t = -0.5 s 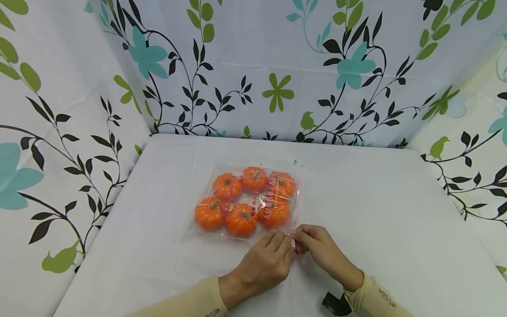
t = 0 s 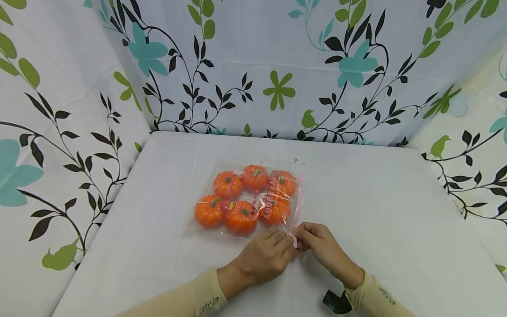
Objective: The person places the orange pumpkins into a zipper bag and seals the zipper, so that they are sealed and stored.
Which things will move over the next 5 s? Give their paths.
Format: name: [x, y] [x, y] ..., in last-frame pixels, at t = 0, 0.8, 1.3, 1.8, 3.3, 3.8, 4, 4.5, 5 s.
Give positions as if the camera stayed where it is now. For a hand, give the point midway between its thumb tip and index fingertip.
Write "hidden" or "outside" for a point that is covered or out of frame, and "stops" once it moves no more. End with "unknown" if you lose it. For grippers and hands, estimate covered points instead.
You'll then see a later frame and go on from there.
clear zipper bag of orange pumpkins: [245, 201] [245, 201] [246, 202] [247, 202] [250, 207] [252, 206] [253, 206] [256, 206] [258, 206]
left hand: [289, 244] [286, 249] [286, 253] [287, 256] [282, 264] [283, 266] [283, 266] [284, 268] [290, 273]
right hand: [290, 235] [292, 227] [291, 221] [293, 217] [303, 193] [306, 184] [308, 181] stops

